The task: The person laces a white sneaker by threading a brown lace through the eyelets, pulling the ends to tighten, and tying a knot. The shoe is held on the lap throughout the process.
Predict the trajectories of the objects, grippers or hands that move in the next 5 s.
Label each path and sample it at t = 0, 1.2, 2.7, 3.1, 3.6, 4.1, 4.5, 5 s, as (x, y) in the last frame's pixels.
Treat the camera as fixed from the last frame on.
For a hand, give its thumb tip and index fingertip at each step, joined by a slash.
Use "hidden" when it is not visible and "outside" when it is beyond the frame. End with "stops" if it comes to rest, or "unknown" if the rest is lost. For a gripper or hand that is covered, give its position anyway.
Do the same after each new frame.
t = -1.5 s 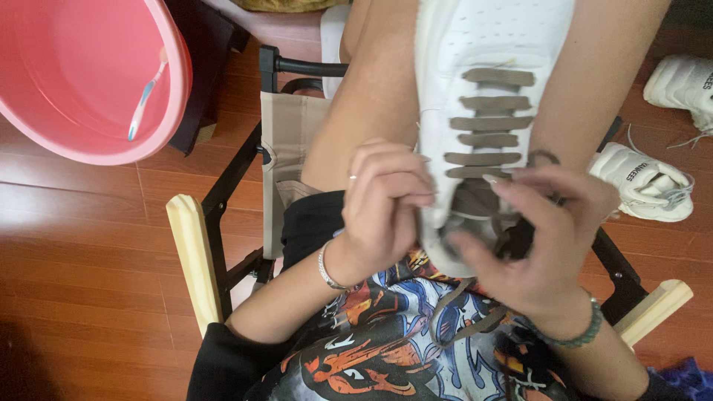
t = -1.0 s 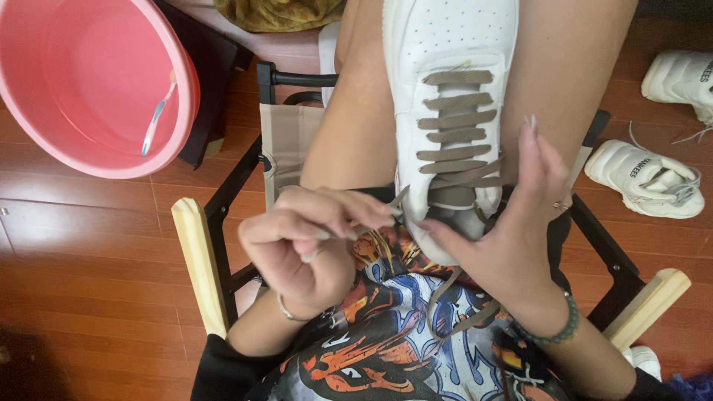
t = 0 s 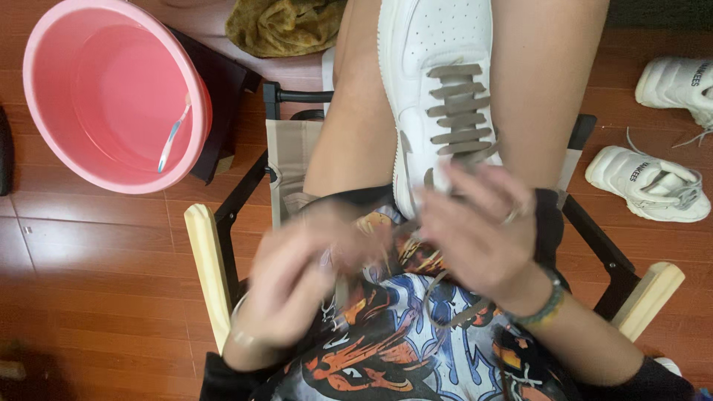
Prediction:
white sneaker with perforated toe: (446, 100) (443, 116) (437, 117) stops
brown shoelace: (461, 139) (456, 152) (449, 141) (452, 140) (452, 143) (451, 144) stops
left hand: (336, 251)/(350, 264) (382, 170)/(424, 126) (387, 386)/(369, 317) (345, 382)/(361, 309) (377, 386)/(394, 328) (434, 375)/(463, 351) (425, 203)/(447, 179) (444, 180)/(406, 91)
right hand: (415, 222)/(416, 203) (351, 358)/(344, 332) (426, 202)/(459, 136) (459, 183)/(461, 178) (426, 274)/(435, 255) (462, 266)/(437, 266) (494, 257)/(478, 267) (557, 261)/(552, 272)

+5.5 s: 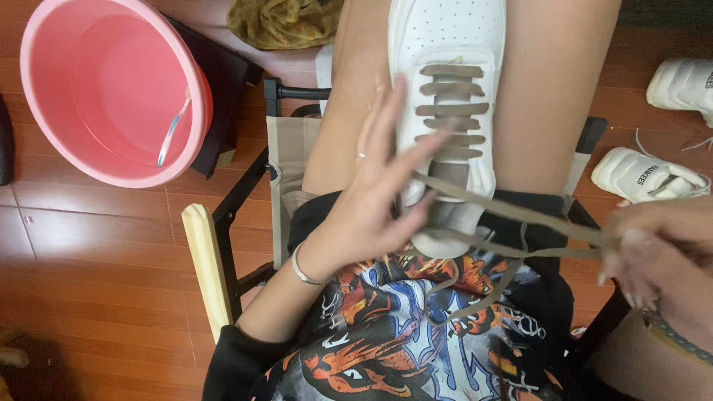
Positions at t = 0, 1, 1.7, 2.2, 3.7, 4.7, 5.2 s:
white sneaker with perforated toe: (448, 117) (439, 111) (439, 111) (439, 111) (427, 112) stops
brown shoelace: (452, 154) (451, 151) (451, 155) (452, 147) (434, 138) stops
left hand: (429, 198)/(444, 134) (391, 172)/(399, 146) (297, 82)/(302, 108) (315, 78)/(300, 82) (465, 196)/(445, 195) (468, 201)/(446, 198) (466, 202)/(451, 193)
right hand: (607, 232)/(594, 246) (540, 214)/(535, 247) (617, 218)/(603, 264) (584, 233)/(578, 246) (491, 170)/(492, 159) (475, 175)/(479, 166) (470, 174)/(481, 165)

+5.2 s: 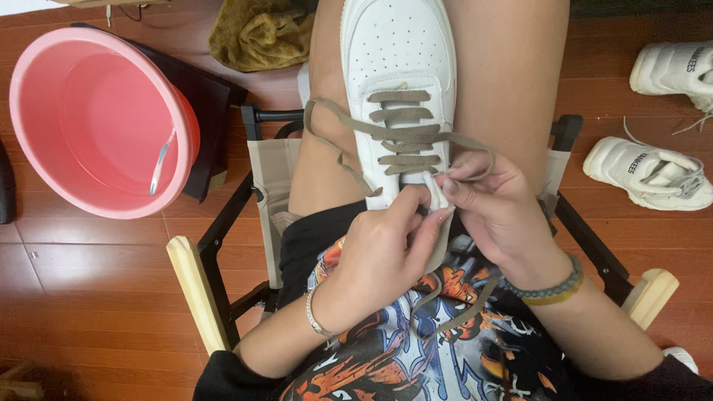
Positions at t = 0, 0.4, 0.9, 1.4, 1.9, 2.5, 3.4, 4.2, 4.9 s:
brown shoelace: (408, 147) (410, 145) (412, 147) (422, 144) (421, 143) (418, 142) (419, 143) (419, 137) (419, 137)
left hand: (443, 216)/(428, 207) (443, 217)/(430, 208) (446, 278)/(438, 210) (445, 261)/(453, 208) (447, 215)/(442, 177) (448, 195)/(439, 186) (454, 198)/(447, 188) (441, 191)/(436, 188) (429, 199)/(429, 194)
right hand: (450, 184)/(459, 175) (454, 190)/(463, 175) (461, 195)/(467, 180) (471, 192)/(477, 177) (471, 187)/(478, 176) (469, 186)/(475, 176) (470, 186)/(476, 175) (471, 184)/(478, 174) (460, 195)/(475, 192)

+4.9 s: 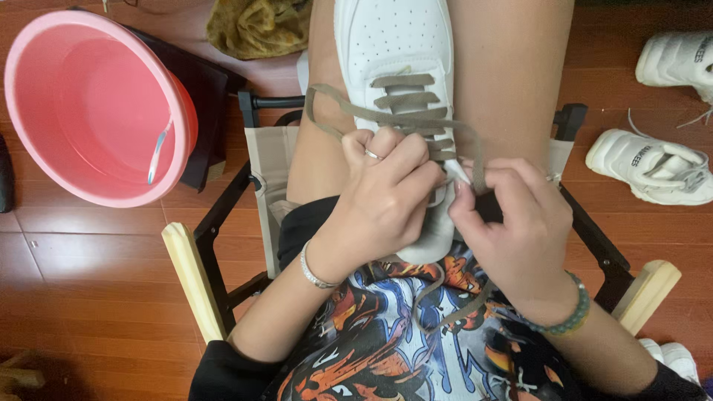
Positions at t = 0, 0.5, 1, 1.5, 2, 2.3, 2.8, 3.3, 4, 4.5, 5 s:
white sneaker with perforated toe: (403, 114) (402, 110) (407, 113) (408, 122) (408, 123) (396, 127) (410, 121) (411, 128) stops
brown shoelace: (421, 123) (427, 117) (425, 124) (418, 149) (417, 153) (417, 156) (416, 153) (421, 159) (428, 166) (425, 173) (421, 175)
left hand: (431, 186)/(431, 180) (442, 173)/(439, 170) (426, 184)/(425, 182) (391, 321)/(406, 297) (423, 252)/(438, 205) (412, 304)/(447, 257) (439, 339)/(440, 325) (351, 224)/(372, 177) (401, 207)/(410, 175) (397, 197)/(409, 168) (368, 183)/(388, 165)
right hand: (462, 182)/(478, 179) (468, 178)/(473, 166) (470, 183)/(476, 171) (459, 215)/(454, 181) (437, 264)/(429, 246) (434, 378)/(418, 359) (448, 260)/(430, 219) (441, 309)/(442, 288) (447, 368)/(409, 346) (444, 196)/(447, 165) (451, 183)/(455, 173)

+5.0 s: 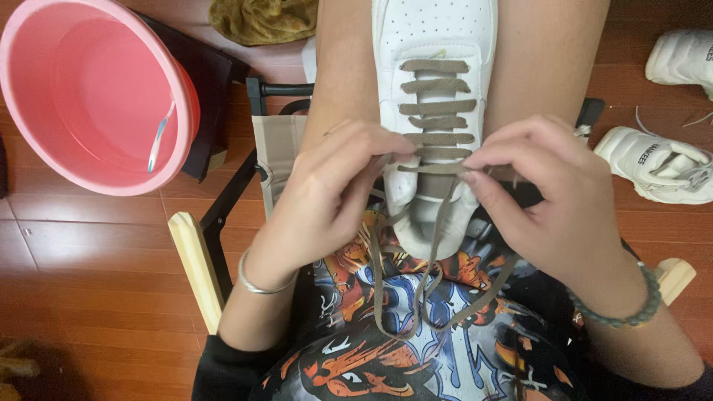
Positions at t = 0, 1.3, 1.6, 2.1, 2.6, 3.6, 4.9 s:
brown shoelace: (437, 165) (446, 163) (446, 163) (458, 159) (448, 165) (431, 168) (435, 164)
left hand: (383, 172)/(405, 153) (410, 204)/(400, 171) (414, 201)/(426, 157) (424, 202)/(475, 104) (444, 197)/(475, 104) (401, 205)/(407, 173) (407, 207)/(396, 138)
right hand: (466, 174)/(471, 164) (508, 176)/(509, 176) (460, 241)/(454, 222) (470, 239)/(453, 204) (453, 317)/(439, 298) (452, 330)/(448, 298) (475, 243)/(454, 213)

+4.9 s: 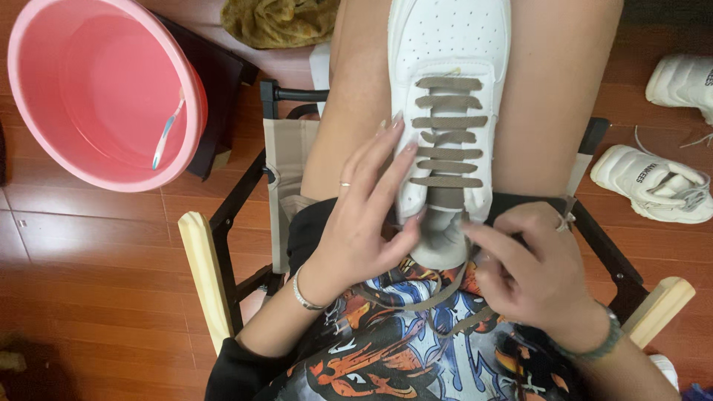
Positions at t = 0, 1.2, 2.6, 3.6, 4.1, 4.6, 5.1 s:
brown shoelace: (448, 173) (445, 179) (443, 175) (449, 172) (457, 162) (463, 160) (462, 158)
left hand: (417, 214)/(411, 146) (415, 394)/(410, 372) outside (452, 235)/(452, 217) (467, 221)/(475, 191) (471, 213)/(480, 187) (461, 212)/(477, 184)
right hand: (481, 253)/(463, 222) (485, 387)/(486, 359) (560, 251)/(539, 230) (481, 206)/(494, 180) (502, 201)/(503, 186) stops

